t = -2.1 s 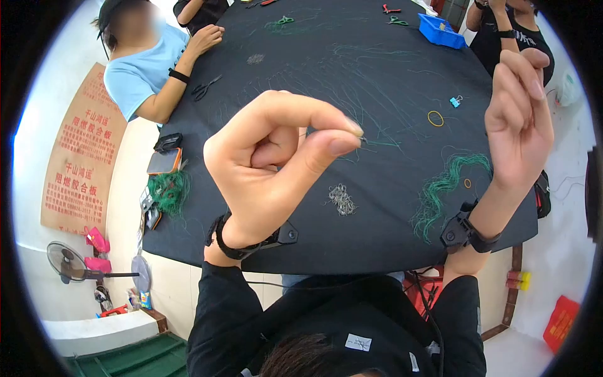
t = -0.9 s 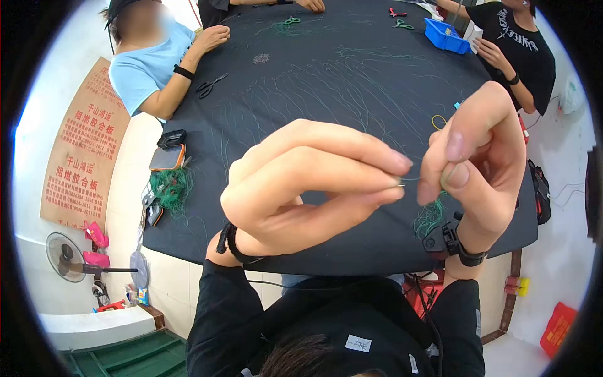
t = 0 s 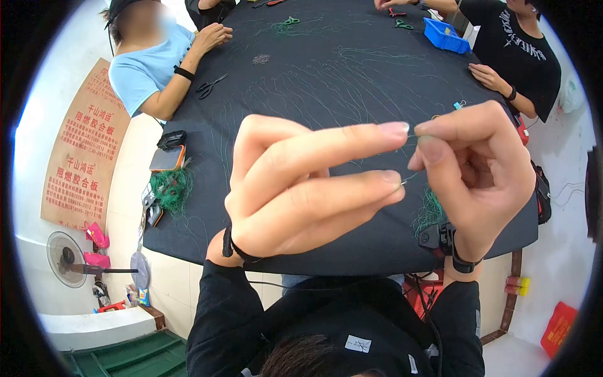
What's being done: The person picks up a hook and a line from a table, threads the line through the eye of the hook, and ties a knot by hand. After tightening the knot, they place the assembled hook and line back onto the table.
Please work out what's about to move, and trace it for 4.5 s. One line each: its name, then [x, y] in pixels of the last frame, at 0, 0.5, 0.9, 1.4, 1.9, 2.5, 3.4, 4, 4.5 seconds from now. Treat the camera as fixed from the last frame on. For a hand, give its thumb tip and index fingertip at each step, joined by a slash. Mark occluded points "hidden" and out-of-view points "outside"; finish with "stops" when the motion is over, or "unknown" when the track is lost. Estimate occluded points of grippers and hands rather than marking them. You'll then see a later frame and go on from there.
small metal fishing hook: [402, 183] [399, 170] [397, 167] [395, 163] [386, 167] [400, 188] [396, 193] [407, 214] [400, 207]
thin green fishing line: [411, 176] [403, 154] [398, 155] [401, 160] [395, 184] [413, 188] [403, 203] [417, 208] [404, 200]
left hand: [386, 184]/[383, 177] [378, 178]/[378, 170] [379, 172]/[376, 166] [371, 171]/[368, 164] [366, 170]/[362, 170] [377, 190]/[380, 180] [386, 197]/[372, 181] [385, 221]/[379, 202] [385, 205]/[375, 196]
right hand: [433, 138]/[434, 132] [430, 162]/[432, 154] [429, 165]/[433, 157] [425, 163]/[427, 154] [421, 212]/[423, 197] [434, 186]/[431, 156] [411, 228]/[415, 220] [434, 186]/[442, 170] [414, 227]/[423, 168]

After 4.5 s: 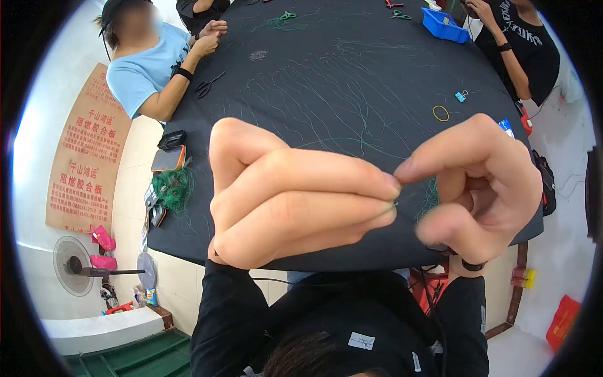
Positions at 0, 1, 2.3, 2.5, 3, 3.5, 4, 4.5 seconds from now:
small metal fishing hook: [395, 204] [385, 211] [386, 198] [389, 194] [379, 191] [365, 178] [387, 189] hidden
thin green fishing line: [399, 196] [391, 205] hidden hidden hidden [376, 180] [395, 187] [382, 210]
left hand: [379, 202]/[366, 193] [389, 248]/[349, 202] [384, 241]/[359, 188] [378, 216]/[357, 184] [379, 208]/[350, 182] [359, 194]/[319, 171] [374, 202]/[349, 187] [364, 209]/[341, 208]
right hand: [410, 226]/[419, 162] [399, 199]/[413, 191] [403, 192]/[416, 190] [412, 186]/[416, 188] [406, 187]/[407, 187] [400, 182]/[406, 172] [403, 248]/[406, 226] [365, 164]/[352, 159]

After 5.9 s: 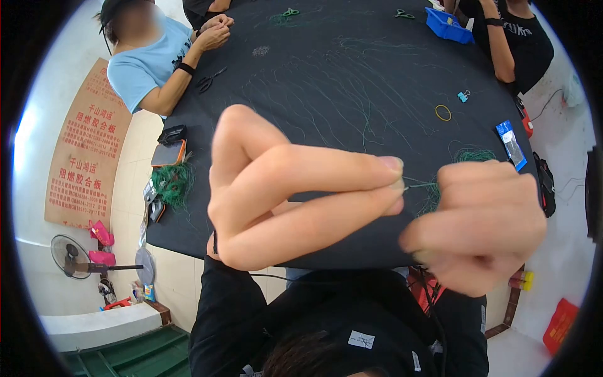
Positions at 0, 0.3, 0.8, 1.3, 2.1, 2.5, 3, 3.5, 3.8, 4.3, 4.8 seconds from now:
small metal fishing hook: [405, 188] [413, 207] hidden hidden hidden hidden [372, 194] hidden hidden hidden [404, 62]
thin green fishing line: [419, 185] [422, 202] [417, 200] [407, 198] [408, 185] [414, 199] [383, 190] [411, 205] [398, 213] [289, 132] [395, 100]
left hand: [374, 191]/[379, 186] [392, 209]/[376, 211] [388, 200]/[387, 202] [385, 201]/[376, 196] [377, 190]/[378, 183] [394, 206]/[393, 196] [360, 195]/[342, 199] [385, 234]/[386, 230] [389, 207]/[381, 206] [221, 86]/[252, 64] [378, 138]/[369, 133]
right hand: [424, 236]/[407, 231] [403, 141]/[396, 139] [444, 228]/[432, 222] [386, 211]/[382, 201] [389, 194]/[384, 188] [435, 199]/[429, 178] [376, 236]/[371, 231] [412, 191]/[409, 177] [365, 196]/[365, 186] [323, 154]/[330, 162] [402, 59]/[385, 54]

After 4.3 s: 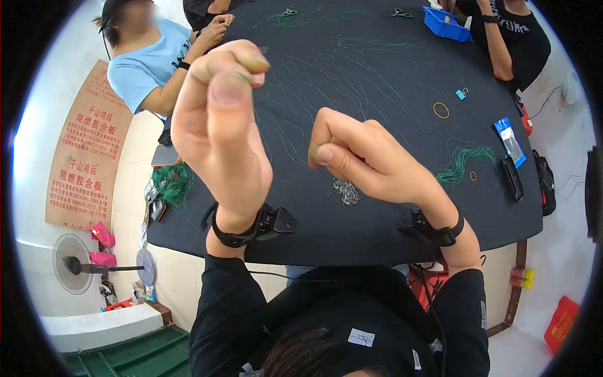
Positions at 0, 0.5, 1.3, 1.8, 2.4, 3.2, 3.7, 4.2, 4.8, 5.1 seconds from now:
small metal fishing hook: hidden [397, 59] hidden hidden hidden hidden [371, 151] hidden hidden hidden
thin green fishing line: [283, 127] [387, 95] [366, 123] [364, 121] [224, 61] [297, 69] [380, 153] [195, 209] [194, 194] [196, 170]
left hand: [217, 83]/[247, 63] [369, 132]/[362, 127] [356, 122]/[346, 110] [347, 117]/[334, 107] [180, 65]/[191, 50] [268, 69]/[268, 60] [370, 178]/[346, 137] [168, 216]/[169, 209] [196, 141]/[195, 138] [206, 106]/[205, 103]
right hand: [317, 149]/[325, 158] [394, 56]/[378, 51] [375, 139]/[396, 109] [367, 140]/[408, 108] [515, 71]/[500, 57] [499, 80]/[492, 62] [400, 150]/[389, 152] [285, 260]/[287, 251] [335, 304]/[326, 291] [380, 275]/[350, 250]

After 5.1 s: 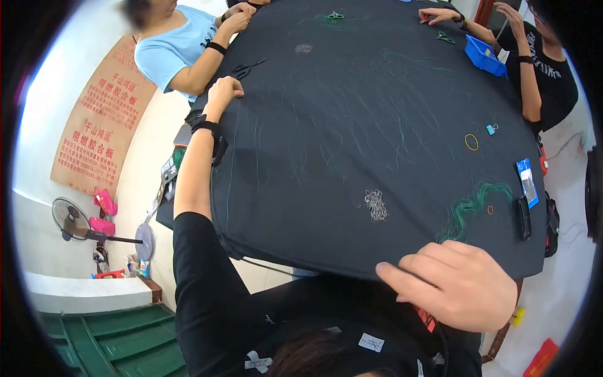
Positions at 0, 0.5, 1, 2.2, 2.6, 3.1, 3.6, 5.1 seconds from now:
thin green fishing line: [231, 160] [262, 162] [262, 162] [262, 162] [262, 162] [262, 162] hidden hidden
thin green fishing line: hidden hidden hidden [472, 159] [459, 265] [461, 191] hidden [426, 146]
left hand: [242, 94]/[240, 91] [267, 92]/[270, 86] [445, 216]/[453, 210] [444, 170]/[439, 166] [373, 280]/[378, 274] [359, 216]/[365, 208] [460, 218]/[473, 186] [405, 104]/[431, 123]
right hand: [413, 296]/[393, 270] [514, 198]/[501, 172] [540, 193]/[530, 173] [507, 149]/[513, 151] unknown

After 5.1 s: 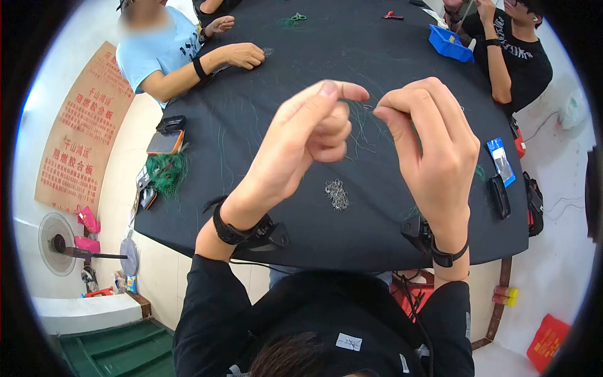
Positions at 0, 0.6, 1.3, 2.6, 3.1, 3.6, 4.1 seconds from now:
thin green fishing line: [359, 118] [360, 125] [359, 127] [385, 164] [373, 171] [377, 173] [369, 176]
small metal fishing hook: [368, 107] [367, 112] [358, 112] [371, 161] [372, 173] [375, 179] [363, 163]
left hand: [328, 79]/[365, 96] [350, 113]/[349, 98] [345, 118]/[339, 102] [354, 162]/[360, 145] [356, 172]/[350, 158] [355, 172]/[353, 168] [344, 160]/[339, 155]
right hand: [386, 107]/[396, 106] [378, 119]/[386, 109] [393, 109]/[390, 81] [420, 110]/[408, 79] [369, 173]/[395, 133] [372, 178]/[397, 139] [380, 209]/[385, 191]

